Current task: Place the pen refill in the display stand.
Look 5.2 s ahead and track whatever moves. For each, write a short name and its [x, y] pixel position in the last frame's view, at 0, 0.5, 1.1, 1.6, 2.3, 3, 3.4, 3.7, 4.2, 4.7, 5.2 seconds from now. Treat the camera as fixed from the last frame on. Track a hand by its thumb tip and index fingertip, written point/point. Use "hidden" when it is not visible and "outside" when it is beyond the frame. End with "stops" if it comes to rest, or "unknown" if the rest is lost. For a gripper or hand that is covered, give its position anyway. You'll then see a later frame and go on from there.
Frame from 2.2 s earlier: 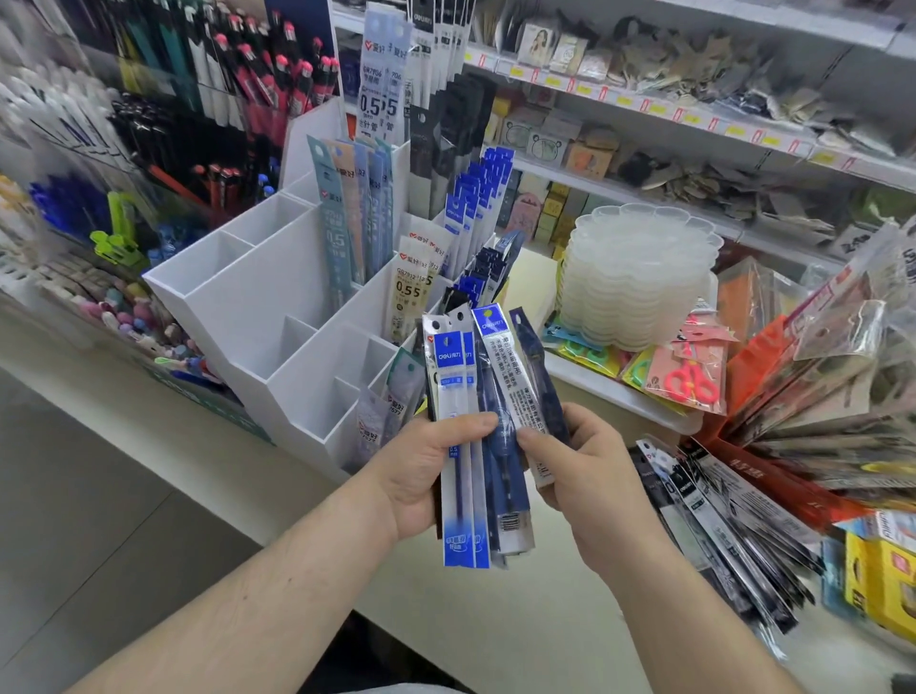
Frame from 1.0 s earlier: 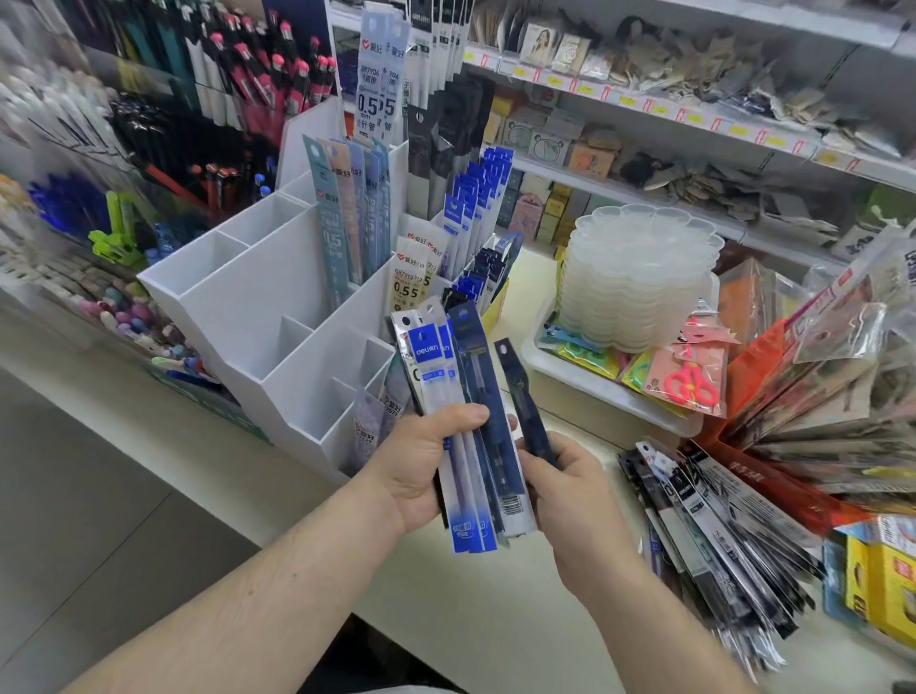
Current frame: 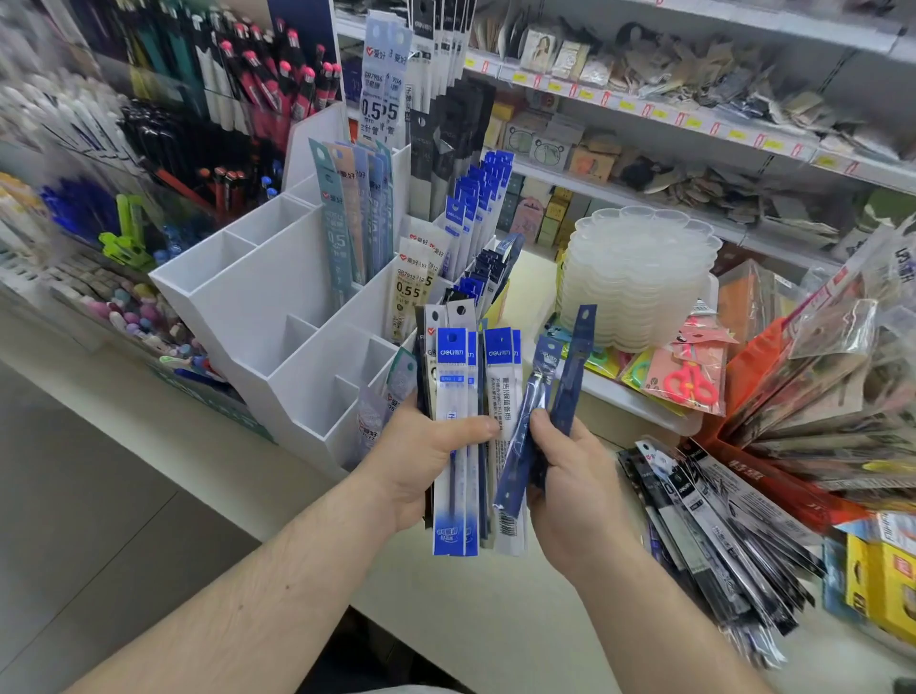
bundle of assorted pen refills: [461, 432] [466, 433] [449, 435] [440, 447] [436, 442] [484, 456] [487, 466] [486, 466] [482, 455] [479, 450] [487, 438]
bunch of navy refill packs: hidden hidden [491, 423] [440, 441] hidden [513, 428] [534, 456] [547, 460] [541, 473] [536, 433] [563, 402]
pair of blue and white refill packs: [455, 441] [461, 446] [445, 445] [434, 457] [431, 453] [479, 466] [482, 474] [483, 472] [479, 463] [480, 460] [485, 449]
left hand: [495, 426]/[494, 394] [499, 427]/[498, 397] [481, 415]/[496, 406] [472, 436]/[490, 424] [476, 440]/[484, 418] [522, 445]/[524, 433] [526, 464]/[530, 446] [528, 455]/[530, 435] [521, 442]/[521, 415] [523, 445]/[525, 412] [533, 432]/[524, 402]
right hand: [528, 409]/[507, 393] [535, 402]/[516, 397] [470, 455]/[486, 450] [468, 447]/[459, 440] [488, 425]/[473, 421] [522, 440]/[486, 451] [529, 461]/[509, 487] [554, 444]/[541, 451] [537, 451]/[522, 469] [547, 424]/[523, 425] [536, 417]/[521, 416]

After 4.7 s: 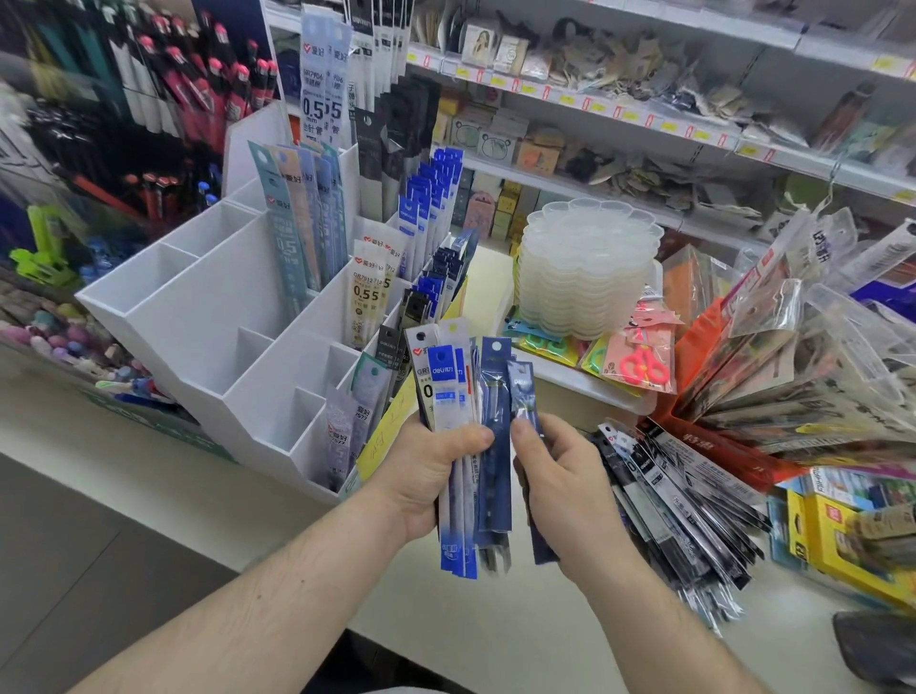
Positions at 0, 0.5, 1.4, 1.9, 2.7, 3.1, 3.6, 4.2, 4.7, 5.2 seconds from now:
bundle of assorted pen refills: [451, 449] [458, 437] [317, 308] [308, 257] [336, 267] [392, 292] [467, 355] [486, 393] [450, 361] [337, 306]
bunch of navy refill packs: [518, 451] [525, 429] [556, 234] [547, 175] [452, 227] stops
pair of blue and white refill packs: [452, 459] [457, 447] [316, 324] [308, 274] [333, 281] [390, 304] [462, 363] [522, 385] [532, 360] [542, 270]
cream 0.5 refill pack: hidden hidden hidden hidden hidden hidden hidden hidden [471, 344] [363, 281]
left hand: [493, 440]/[493, 407] [502, 427]/[491, 398] [370, 291]/[354, 268] [363, 235]/[344, 218] [386, 255]/[367, 225] [439, 286]/[416, 251] [511, 341]/[490, 314] [517, 393]/[513, 375] [472, 361]/[464, 327] [367, 308]/[350, 266]
right hand: [515, 418]/[492, 421] [504, 411]/[489, 412] [529, 280]/[530, 281] [535, 247]/[538, 248] [466, 281]/[460, 288] [472, 297]/[478, 287] [527, 329]/[511, 336] [502, 388]/[503, 380] [523, 355]/[498, 357] [508, 283]/[511, 284]

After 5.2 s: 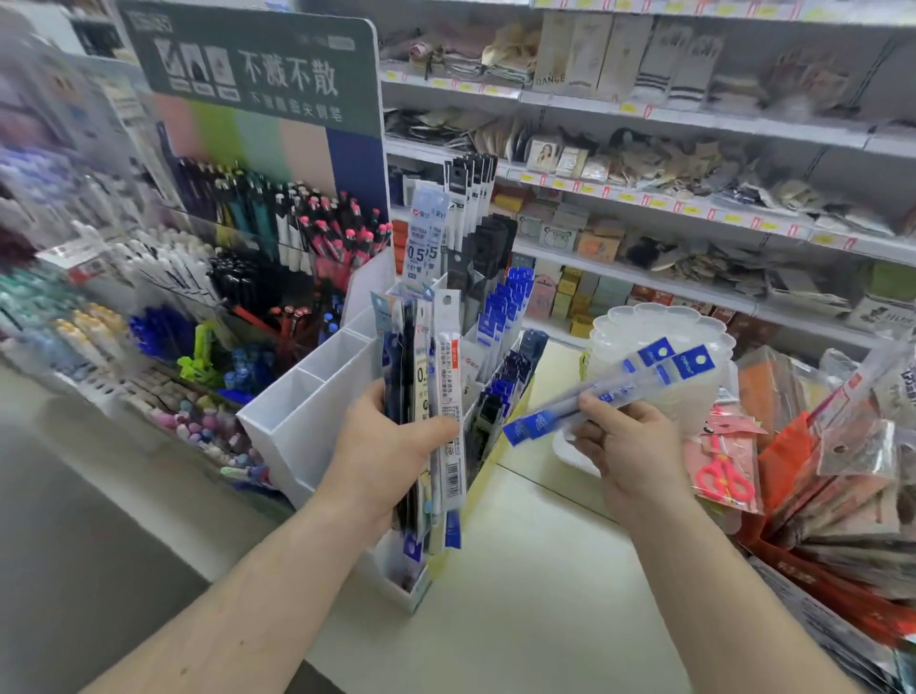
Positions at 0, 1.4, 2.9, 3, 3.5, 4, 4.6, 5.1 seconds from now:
bundle of assorted pen refills: [426, 422] [377, 447] [511, 493] [499, 490] [469, 472] [384, 460] [392, 457] [471, 472]
pair of blue and white refill packs: [613, 392] [493, 323] [486, 332] stops
cream 0.5 refill pack: [449, 401] [398, 422] [527, 479] [522, 467] [561, 431] [493, 375] [451, 395] [450, 396]
cream 0.5 refill pack: hidden hidden hidden hidden [480, 454] [399, 439] [411, 436] [488, 451]
left hand: [453, 425]/[439, 387] [408, 446]/[383, 404] [540, 481]/[541, 458] [531, 478]/[537, 457] [500, 480]/[483, 436] [415, 462]/[394, 408] [434, 463]/[412, 410] [494, 487]/[498, 440]
right hand: [578, 399]/[581, 401] [485, 356]/[481, 363] [534, 449]/[535, 458] [532, 434]/[527, 446] [583, 385]/[543, 397] [472, 385]/[472, 396] [453, 385]/[468, 407] [497, 429]/[497, 435]

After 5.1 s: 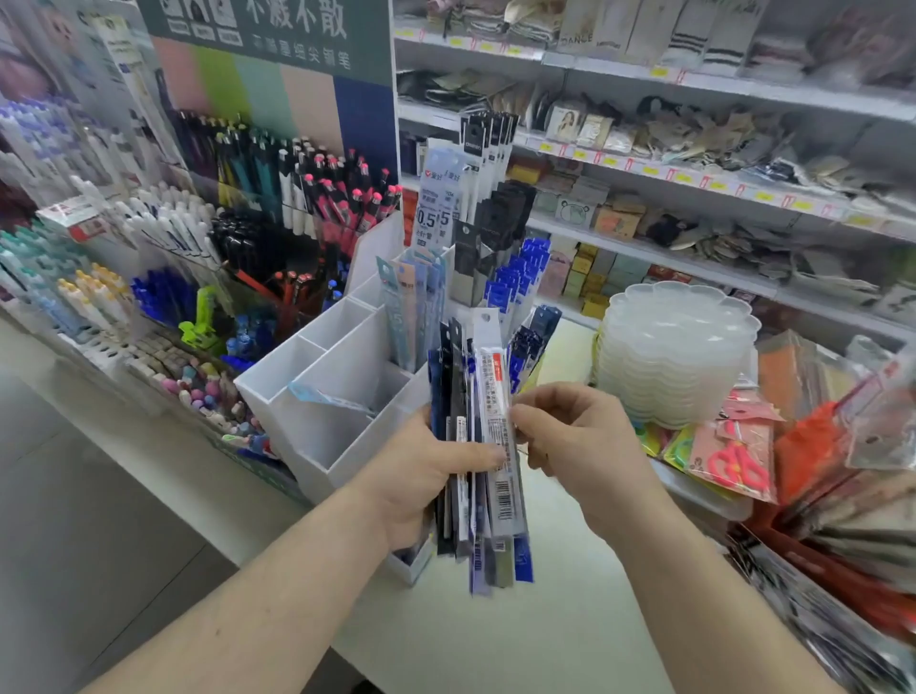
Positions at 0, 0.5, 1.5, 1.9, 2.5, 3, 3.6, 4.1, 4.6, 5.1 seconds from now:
bundle of assorted pen refills: [479, 451] [492, 456] [410, 430] [416, 431] [493, 456] [543, 488] [568, 499] [574, 492] stops
cream 0.5 refill pack: [498, 429] [593, 422] [533, 345] [470, 369] [447, 383] stops
black and grey refill packs: hidden hidden hidden hidden hidden hidden [553, 471] [575, 466] [583, 464] [572, 465]
bunch of gold and blue refill packs: hidden hidden hidden hidden hidden [568, 503] [600, 514] [623, 512] [625, 513] [616, 510]
left hand: [503, 467]/[509, 419] [529, 473]/[516, 424] [437, 436]/[422, 392] [447, 441]/[431, 387] [516, 469]/[525, 430] [549, 448]/[555, 452] [556, 492]/[577, 474] [553, 481]/[570, 464] [551, 478]/[554, 458] [573, 473]/[565, 456]
right hand: [509, 407]/[509, 414] [573, 408]/[551, 412] [513, 359]/[507, 370] [448, 404]/[443, 404] [507, 432]/[491, 429] [559, 463]/[543, 458] [562, 498]/[567, 468] [580, 483]/[577, 465] [573, 494]/[574, 464] [554, 491]/[567, 460]

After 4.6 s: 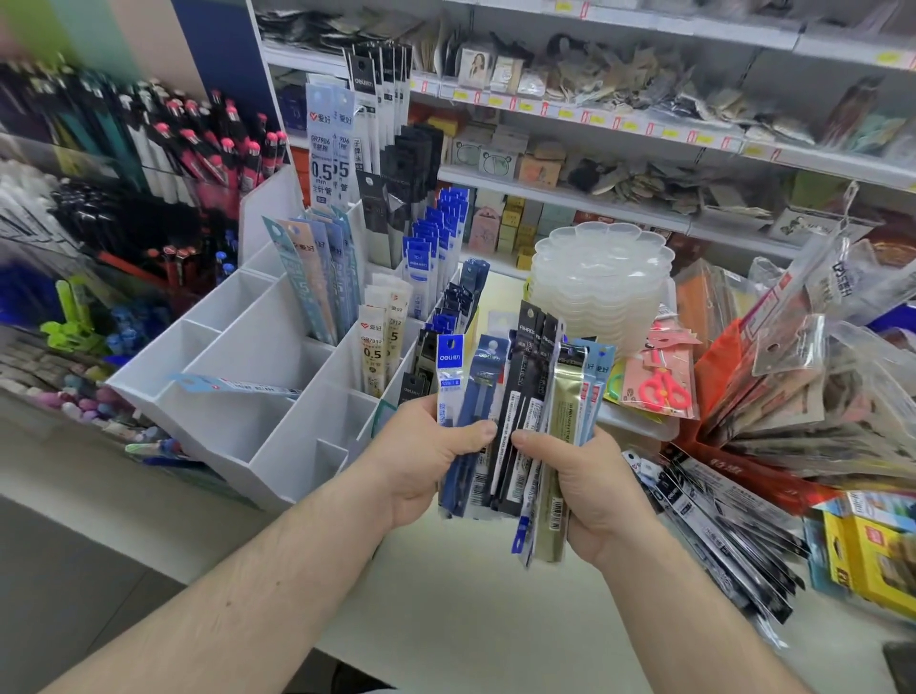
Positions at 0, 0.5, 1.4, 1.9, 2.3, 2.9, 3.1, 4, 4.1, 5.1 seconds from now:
bundle of assorted pen refills: [515, 436] [512, 438] [487, 431] [464, 438] [465, 437] [468, 435] [470, 433] [458, 430] [447, 432] [414, 404]
black and grey refill packs: [520, 411] [507, 414] [481, 420] [471, 431] [472, 430] [475, 427] [476, 431] [473, 424] [466, 426] [440, 406]
bunch of gold and blue refill packs: [563, 451] [554, 450] [545, 430] [520, 437] [529, 436] [539, 430] [547, 430] [553, 419] [542, 416] [535, 383]
single navy refill pack: [471, 426] [468, 428] [446, 436] [440, 446] [431, 445] [428, 441] [422, 433] [407, 435] [415, 434] [394, 411]
left hand: [490, 430]/[492, 410] [510, 421]/[501, 407] [503, 434]/[490, 399] [492, 461]/[488, 406] [494, 454]/[488, 414] [482, 445]/[475, 415] [473, 440]/[468, 413] [467, 435]/[450, 411] [476, 436]/[458, 407] [451, 414]/[438, 384]
right hand: [512, 442]/[511, 413] [492, 443]/[503, 410] [490, 423]/[505, 391] [459, 443]/[476, 404] [481, 433]/[479, 415] [478, 426]/[480, 396] [488, 427]/[486, 396] [495, 417]/[509, 387] [494, 420]/[502, 384] [479, 389]/[481, 367]

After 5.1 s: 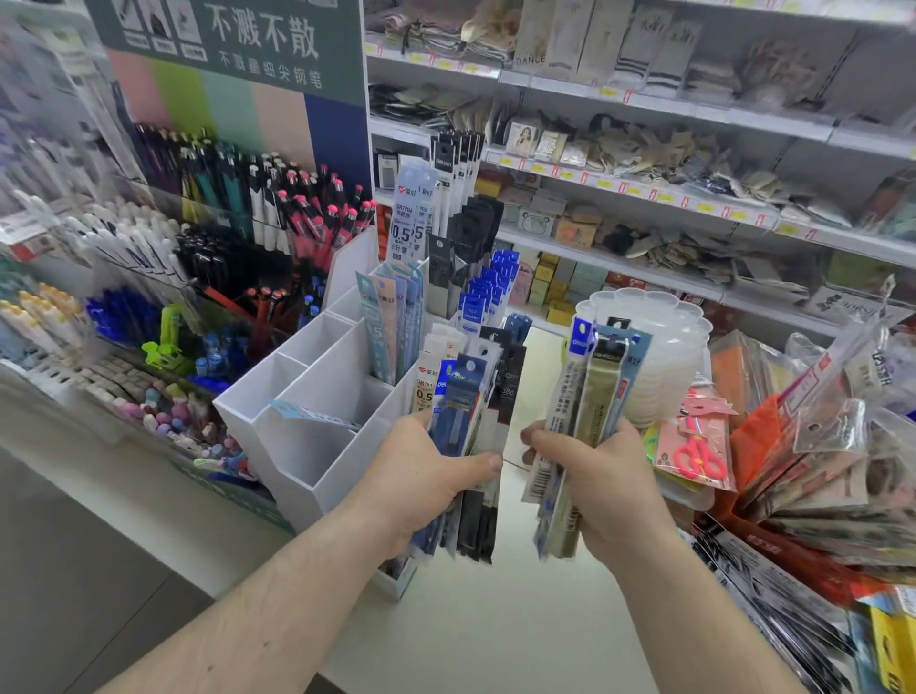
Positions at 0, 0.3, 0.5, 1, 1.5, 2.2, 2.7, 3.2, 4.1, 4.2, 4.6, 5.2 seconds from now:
bundle of assorted pen refills: [465, 446] [452, 416] [445, 410] [431, 420] [363, 370] [370, 373] [372, 369] [341, 346] [212, 369] [235, 379] [358, 423] [478, 468]
black and grey refill packs: [491, 451] [480, 418] [475, 411] [460, 446] [505, 282] [462, 242] [446, 253] stops
bunch of gold and blue refill packs: [581, 438] [564, 400] [548, 390] [530, 391] [589, 277] [509, 233] [469, 258] [499, 261] [425, 375] [432, 372] [497, 370] [581, 435]
single navy refill pack: [447, 451] [440, 414] [438, 403] [434, 401] [360, 370] [369, 376] [370, 370] [338, 349] [212, 375] [233, 380] [354, 419] [516, 476]
left hand: [500, 459]/[488, 430] [487, 434]/[484, 412] [480, 427]/[470, 419] [469, 432]/[463, 429] [411, 368]/[404, 355] [415, 368]/[407, 361] [420, 363]/[412, 358] [397, 348]/[393, 331] [277, 375]/[273, 350] [292, 377]/[289, 356] [414, 427]/[403, 404] [504, 477]/[519, 457]
right hand: [527, 438]/[531, 418] [488, 389]/[512, 365] [480, 382]/[495, 373] [467, 399]/[473, 374] [524, 270]/[536, 266] [462, 242]/[475, 224] [444, 270]/[455, 255] [456, 278]/[471, 264] [380, 400]/[371, 352] [382, 391]/[375, 348] [432, 380]/[439, 350] [529, 439]/[530, 429]

